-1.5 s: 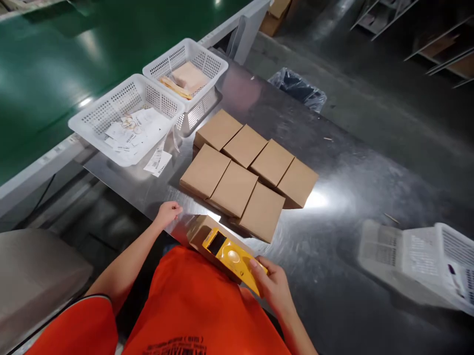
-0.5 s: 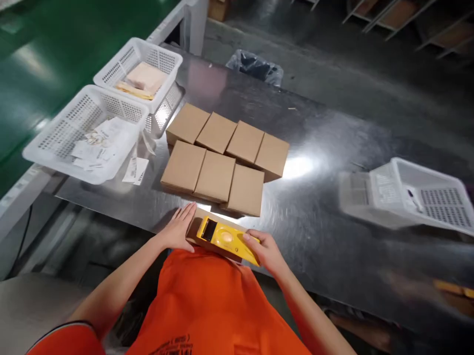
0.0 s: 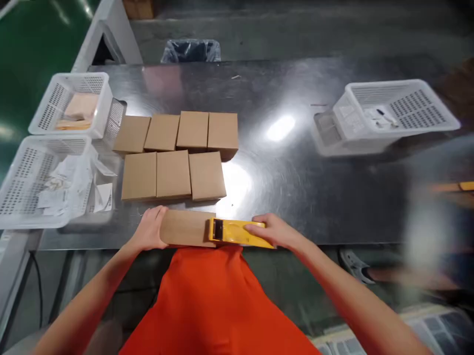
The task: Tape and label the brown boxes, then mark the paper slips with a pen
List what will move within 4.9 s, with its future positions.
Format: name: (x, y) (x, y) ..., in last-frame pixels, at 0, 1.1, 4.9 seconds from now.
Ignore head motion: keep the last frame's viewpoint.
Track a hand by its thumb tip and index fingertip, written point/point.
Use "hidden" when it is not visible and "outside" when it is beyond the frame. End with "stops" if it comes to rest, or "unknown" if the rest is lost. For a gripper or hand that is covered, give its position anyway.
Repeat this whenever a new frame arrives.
brown cardboard box: (187, 229) (270, 255) hidden
yellow tape dispenser: (237, 233) (307, 219) hidden
strip of shipping labels: (103, 197) (103, 197) (104, 185)
left hand: (172, 242)/(169, 210) (256, 274)/(278, 234) (105, 194)/(99, 197)
right hand: (241, 228)/(254, 237) (314, 216)/(317, 226) unknown

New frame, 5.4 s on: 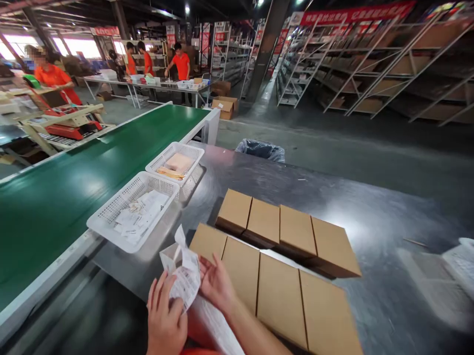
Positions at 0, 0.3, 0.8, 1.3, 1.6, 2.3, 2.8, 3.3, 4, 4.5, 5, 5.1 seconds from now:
strip of shipping labels: (182, 271) (177, 323) (190, 314) (158, 305) (148, 305) (185, 300) (181, 330) (120, 336) (164, 285) (181, 303) outside (213, 346)
white paper slip: hidden (203, 256) (213, 298) (183, 243) (143, 210) hidden hidden hidden hidden hidden hidden hidden
white shipping label: hidden hidden hidden hidden hidden (195, 295) (191, 335) (241, 236) (204, 260) (206, 253) stops
white shipping label: hidden hidden hidden hidden hidden hidden hidden hidden hidden (199, 296) outside (230, 353)
right hand: (209, 252)/(200, 260) (201, 243)/(202, 242) (214, 268)/(210, 262) (195, 234)/(198, 238) (149, 222)/(156, 219) (203, 260)/(209, 267) (192, 326)/(181, 319) (241, 242)/(236, 240) (197, 235)/(207, 224) (212, 316)/(211, 293) (246, 337)/(244, 333) (241, 309)/(240, 313)

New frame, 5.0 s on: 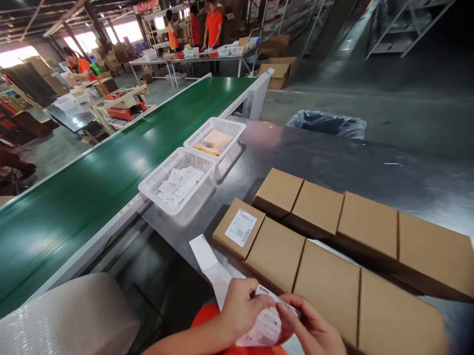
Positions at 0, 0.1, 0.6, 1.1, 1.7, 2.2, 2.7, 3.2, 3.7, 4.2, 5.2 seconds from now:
strip of shipping labels: (248, 311) (241, 301) (263, 308) (268, 296) outside outside outside outside outside outside outside
white shipping label: (263, 320) (257, 312) (272, 247) stops
white shipping label: hidden hidden (265, 308) (269, 294) outside (319, 279) stops
white shipping label: hidden hidden hidden hidden hidden outside (332, 344) outside (388, 328) (379, 315) hidden
left hand: (270, 296)/(258, 304) (264, 286)/(255, 299) (263, 329)/(260, 334) (261, 309)/(264, 316) (338, 335)/(322, 328) outside outside outside outside outside outside
right hand: (278, 305)/(275, 302) (274, 281)/(272, 285) (275, 238)/(280, 229) unknown

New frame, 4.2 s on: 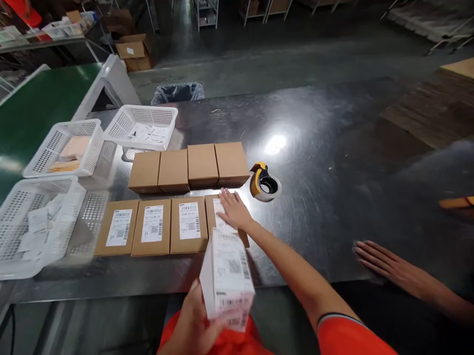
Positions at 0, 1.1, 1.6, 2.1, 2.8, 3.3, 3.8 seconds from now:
strip of shipping labels: (228, 281) (244, 219) hidden hidden (222, 205) (208, 202) (193, 198)
white shipping label: (224, 216) hidden (229, 203) stops
white shipping label: (230, 261) (247, 190) (236, 164) (230, 158) (234, 158) stops
white shipping label: hidden hidden hidden hidden (215, 183) (206, 161) (204, 156)
left hand: (220, 307)/(224, 287) (242, 174)/(240, 181) unknown
right hand: (215, 218)/(215, 200) (239, 162)/(241, 165) (230, 147)/(231, 147) (223, 162)/(226, 150) (210, 170)/(213, 170) (203, 148)/(206, 145) (195, 165)/(195, 159)

